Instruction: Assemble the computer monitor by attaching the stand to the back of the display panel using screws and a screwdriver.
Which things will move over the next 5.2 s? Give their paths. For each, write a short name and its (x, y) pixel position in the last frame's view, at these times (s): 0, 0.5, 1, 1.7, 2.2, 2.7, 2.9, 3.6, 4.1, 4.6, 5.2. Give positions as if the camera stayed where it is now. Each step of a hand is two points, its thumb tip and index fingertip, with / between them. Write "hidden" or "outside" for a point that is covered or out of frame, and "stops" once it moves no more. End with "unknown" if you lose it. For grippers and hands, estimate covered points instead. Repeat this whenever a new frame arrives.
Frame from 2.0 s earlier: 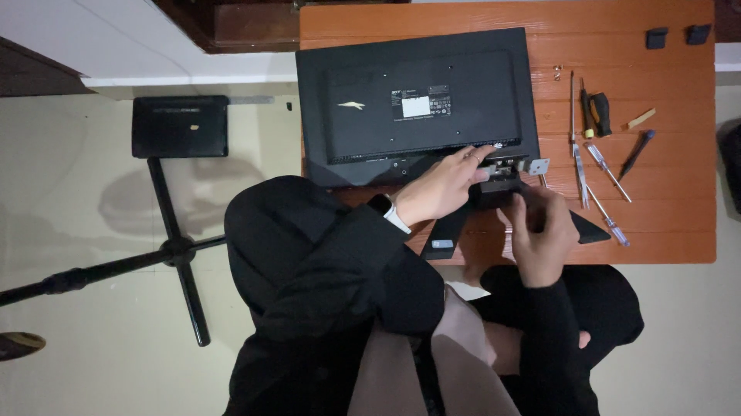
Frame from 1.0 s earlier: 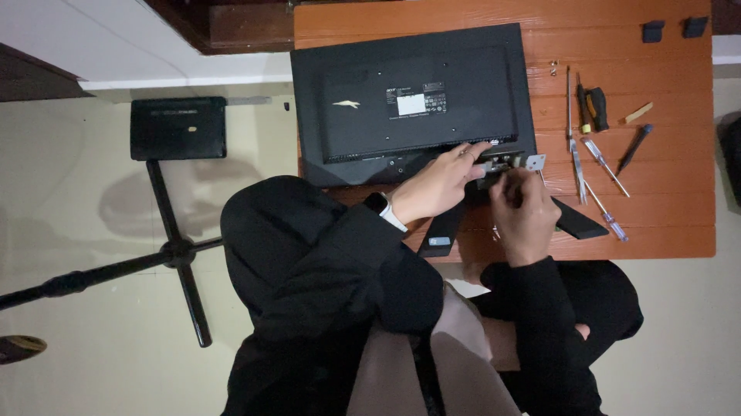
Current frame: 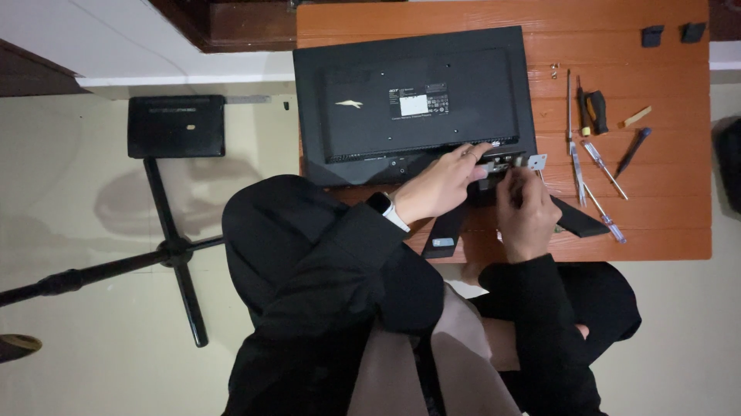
large black-handled screwdriver: hidden hidden hidden hidden hidden outside (704, 192) (642, 188) (630, 199) (639, 201) (639, 201)
metal tweezers: (578, 174) (578, 174) (578, 174) (578, 174) (578, 174) (578, 174) (578, 174) (578, 174) (578, 174) (578, 174) (595, 162)
left hand: (486, 170)/(491, 143) (484, 171)/(490, 144) (487, 171)/(490, 144) (488, 174)/(493, 147) (489, 175)/(495, 147) (485, 163)/(499, 133) (492, 160)/(509, 130) (491, 156)/(504, 125) stops
right hand: (513, 173)/(514, 171) (513, 179)/(516, 175) (515, 175)/(522, 171) (514, 174)/(519, 171) (519, 174)/(526, 172) outside outside (658, 176)/(686, 192) (651, 188)/(668, 200) (584, 177)/(593, 172) (598, 169)/(605, 158)

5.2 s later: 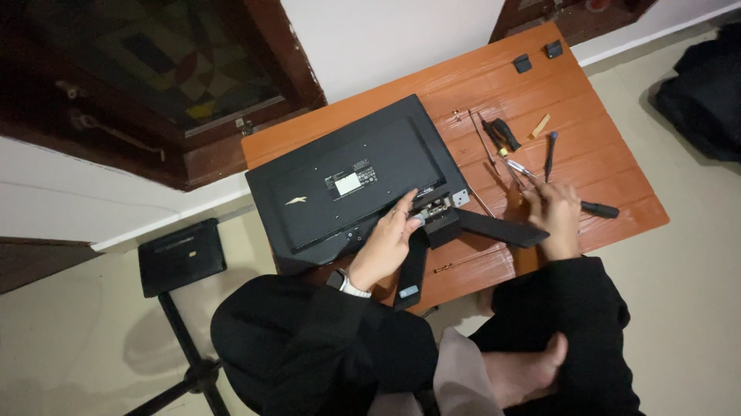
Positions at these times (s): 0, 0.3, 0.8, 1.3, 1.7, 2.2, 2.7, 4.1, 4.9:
metal tweezers: (522, 186) (560, 175) (615, 215) (472, 236) (465, 217) (465, 217) (465, 218) (462, 219) (475, 268)
left hand: (416, 220)/(416, 188) (416, 221)/(415, 188) (414, 221)/(415, 189) (415, 224)/(416, 191) (417, 227)/(418, 196) (415, 226)/(416, 195) (415, 227)/(416, 197) (412, 228)/(414, 198) (405, 232)/(411, 195)
right hand: (527, 191)/(529, 180) (557, 184)/(562, 181) (581, 203)/(599, 205) (457, 232)/(455, 226) (457, 227)/(455, 223) (459, 225)/(456, 221) (462, 222)/(457, 220) (464, 219)/(454, 224) (478, 270)/(471, 270)

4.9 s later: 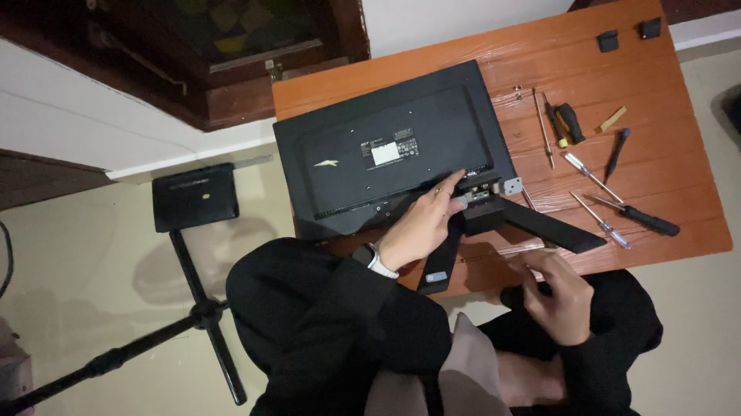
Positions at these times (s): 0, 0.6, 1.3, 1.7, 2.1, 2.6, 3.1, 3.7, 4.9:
metal tweezers: (521, 261) (517, 257) (522, 253) (513, 252) (517, 251) (516, 251) (508, 252) (514, 250) (486, 261)
right hand: (522, 263)/(516, 262) (506, 256)/(509, 254) (508, 254)/(515, 251) (502, 257)/(506, 252) (507, 253)/(509, 249) (504, 254)/(507, 251) (499, 258)/(502, 257) (504, 253)/(509, 255) (497, 264)/(483, 267)

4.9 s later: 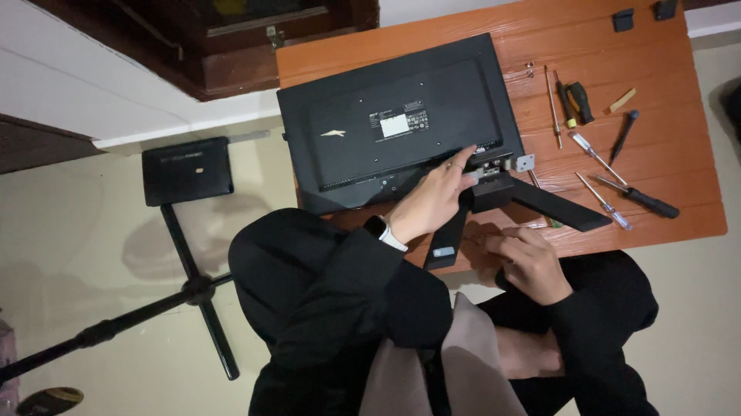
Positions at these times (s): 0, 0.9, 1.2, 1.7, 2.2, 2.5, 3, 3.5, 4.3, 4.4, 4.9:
metal tweezers: (492, 244) (530, 234) (535, 232) (538, 233) (540, 243) (536, 242) (537, 242) (535, 241) (544, 236) (543, 237) (535, 249)
right hand: (503, 247)/(488, 249) (514, 235)/(517, 231) (520, 236)/(526, 234) (524, 233)/(531, 232) (523, 245)/(527, 238) (525, 245)/(530, 236) (523, 243)/(531, 237) (522, 239)/(529, 233) (522, 233)/(533, 234) (527, 236)/(536, 233) (534, 252)/(531, 248)

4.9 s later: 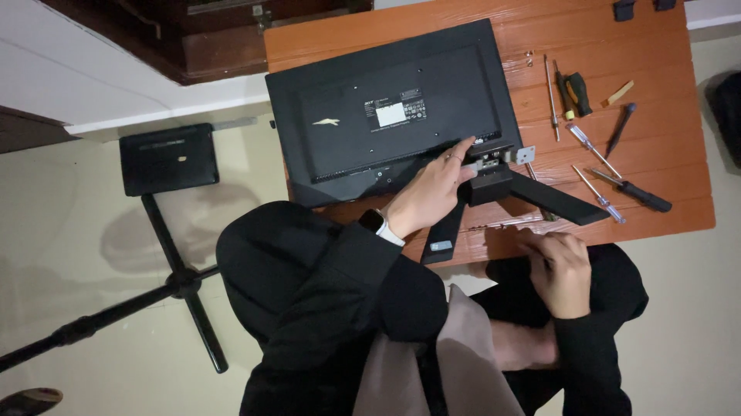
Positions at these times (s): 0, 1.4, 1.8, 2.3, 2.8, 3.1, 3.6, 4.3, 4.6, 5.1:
metal tweezers: (530, 242) (524, 238) (523, 237) (521, 236) (523, 235) (537, 235) (543, 233) (565, 201) (541, 194) (541, 187)
right hand: (529, 244)/(526, 240) (516, 238)/(520, 233) (514, 238)/(519, 233) (514, 238)/(519, 232) (512, 235)/(517, 229) (522, 231)/(530, 225) (530, 226)/(539, 224) (552, 193)/(560, 194) (553, 199)/(552, 191) (541, 185)/(544, 182)

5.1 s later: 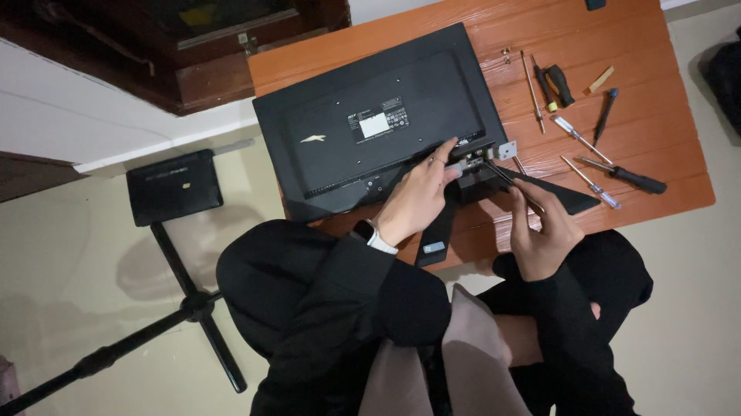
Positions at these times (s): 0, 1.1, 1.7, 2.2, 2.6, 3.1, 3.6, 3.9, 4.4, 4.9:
metal tweezers: (513, 185) (518, 184) (517, 179) (514, 179) (495, 179) (508, 180) (505, 182) (497, 182) (505, 173) (514, 185)
right hand: (513, 183)/(515, 179) (519, 186)/(521, 179) (522, 179)/(525, 175) (512, 178)/(514, 176) (512, 187)/(488, 182) (516, 186)/(504, 182) (503, 182)/(506, 177) (495, 182)/(497, 178) (506, 173)/(506, 173) (516, 184)/(519, 182)

